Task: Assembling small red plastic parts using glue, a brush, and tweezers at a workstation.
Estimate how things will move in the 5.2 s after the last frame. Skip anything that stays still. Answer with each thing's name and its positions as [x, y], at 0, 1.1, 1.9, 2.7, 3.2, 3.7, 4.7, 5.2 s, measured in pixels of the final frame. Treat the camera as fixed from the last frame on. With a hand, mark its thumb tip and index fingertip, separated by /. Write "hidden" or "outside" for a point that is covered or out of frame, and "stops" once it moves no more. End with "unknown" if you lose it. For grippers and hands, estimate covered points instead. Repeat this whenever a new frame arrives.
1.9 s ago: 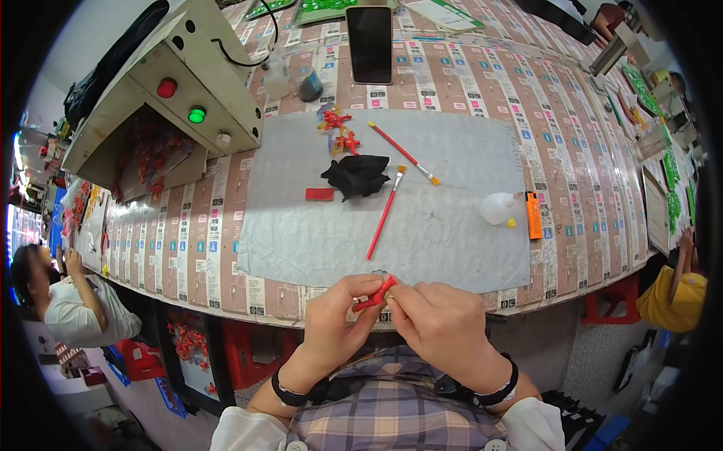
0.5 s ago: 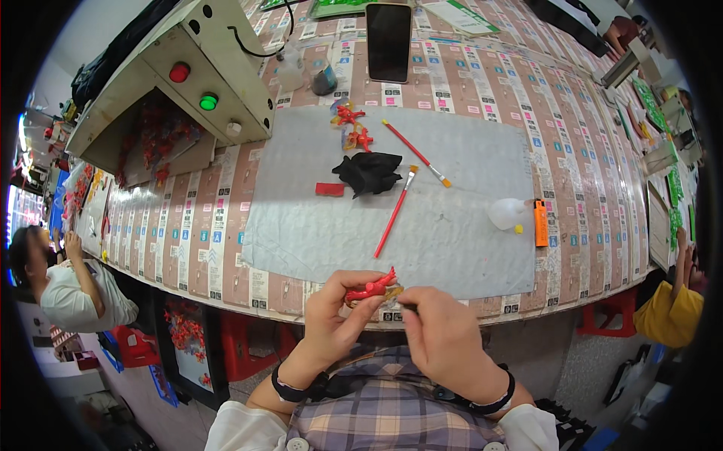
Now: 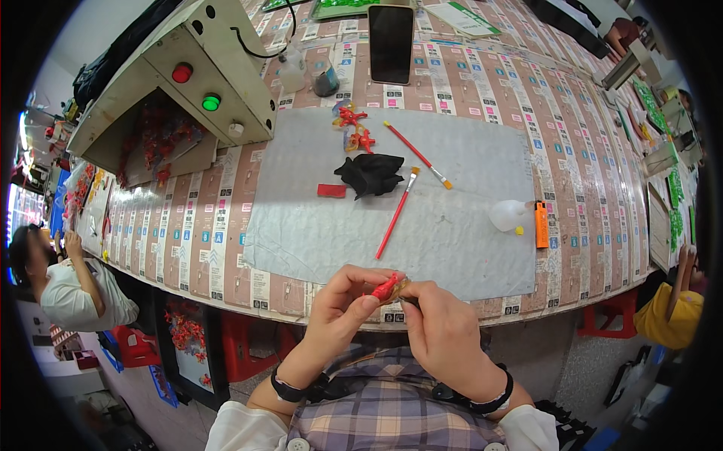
left hand: [378, 301]/[385, 276] [386, 310]/[381, 279] stops
right hand: [404, 306]/[408, 294] [403, 309]/[409, 301] [404, 313]/[404, 310] [403, 308]/[410, 300] [405, 311]/[408, 314] [406, 311]/[411, 302] stops

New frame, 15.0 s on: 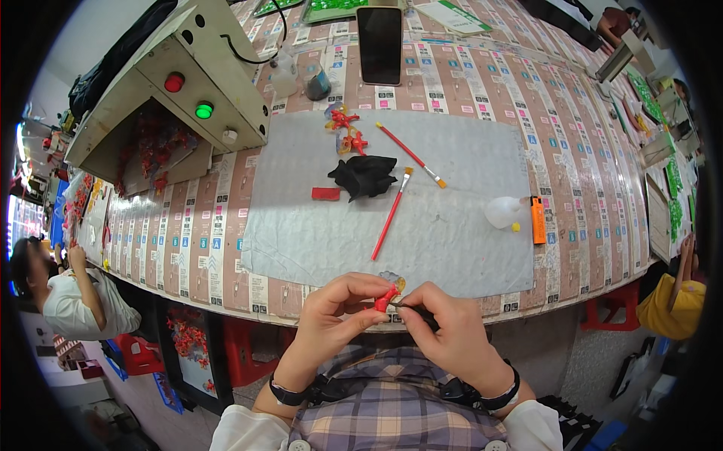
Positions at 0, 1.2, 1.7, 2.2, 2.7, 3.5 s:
red plastic figurine with clear base: [387, 295] [338, 277] [343, 290] [371, 297] [379, 306] [380, 302]
black metal tweezers: [418, 310] hidden [421, 249] stops
red-handled flat paintbrush: [392, 214] [387, 219] [411, 224] [450, 289] [451, 282] [446, 330]
left hand: [383, 315]/[385, 289] [329, 288]/[334, 268] [328, 284]/[345, 276] [358, 278]/[377, 277] [366, 281]/[378, 275] [369, 289]/[373, 284]
right hand: [402, 313]/[411, 306] [412, 224]/[407, 214] [412, 230]/[420, 223] [426, 283]/[421, 276] [410, 279]/[417, 281] [393, 310]/[401, 307]

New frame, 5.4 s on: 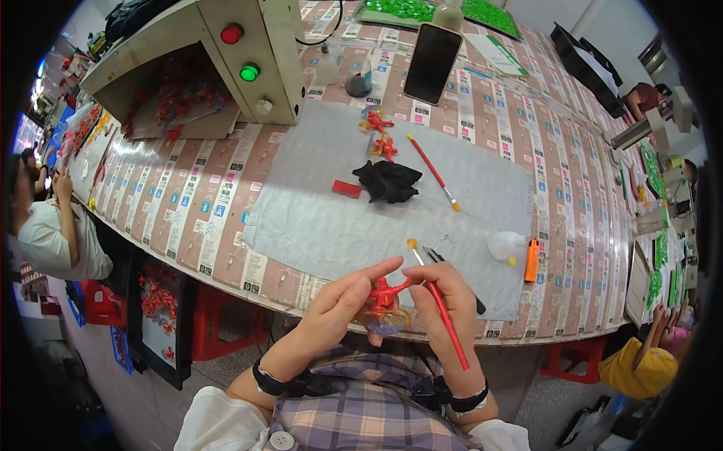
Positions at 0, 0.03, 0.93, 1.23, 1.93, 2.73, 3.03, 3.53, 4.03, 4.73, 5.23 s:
red plastic figurine with clear base: [385, 301] [385, 301] [393, 291] [396, 296] [396, 290] [405, 299] [403, 297] [401, 295] [399, 297] [395, 295] [282, 250]
red-handled flat paintbrush: [437, 299] [436, 299] [461, 343] [465, 314] [435, 314] [456, 309] [467, 303] [501, 327] [499, 314] [446, 326] [404, 258]
left hand: [363, 279]/[395, 262] [363, 279]/[394, 263] [396, 316]/[402, 257] [394, 319]/[401, 257] [390, 308]/[395, 247] [397, 326]/[391, 263] [393, 322]/[391, 274] [390, 317]/[389, 276] [392, 319]/[388, 280] [388, 321]/[380, 275] [277, 268]/[263, 239]
right hand: [417, 286]/[412, 275] [415, 287]/[411, 275] [404, 313]/[412, 311] [417, 304]/[419, 309] [402, 292]/[417, 286] [422, 297]/[427, 293] [442, 285]/[435, 283] [469, 313]/[454, 304] [451, 293]/[443, 297] [412, 312]/[419, 308] [418, 269]/[415, 240]

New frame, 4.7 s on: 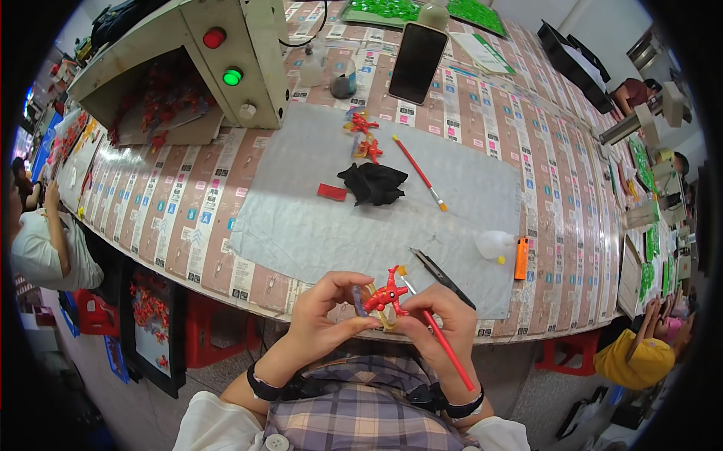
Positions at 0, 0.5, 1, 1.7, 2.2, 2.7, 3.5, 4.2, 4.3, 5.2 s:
red plastic figurine with clear base: [382, 298] [268, 255] hidden hidden hidden hidden hidden hidden hidden hidden
red-handled flat paintbrush: [435, 327] [389, 260] [367, 246] stops
red plastic figurine with clear base: hidden hidden hidden hidden hidden hidden [187, 125] [370, 286] [375, 290] [386, 303]
left hand: [377, 323]/[366, 277] [264, 274]/[249, 245] [150, 323]/[157, 321] [209, 92]/[212, 82] [248, 83]/[247, 81] [244, 70]/[243, 70] [181, 121]/[181, 114] [359, 291]/[356, 262] [367, 298]/[364, 270] [388, 339]/[384, 276]
right hand: [400, 314]/[407, 309] [405, 270]/[402, 241] [407, 258]/[402, 239] [388, 304]/[381, 290] [385, 307]/[378, 294] [385, 310]/[377, 297] [377, 306]/[370, 295] [407, 295]/[405, 277] [407, 303]/[406, 282] [414, 306]/[411, 296]

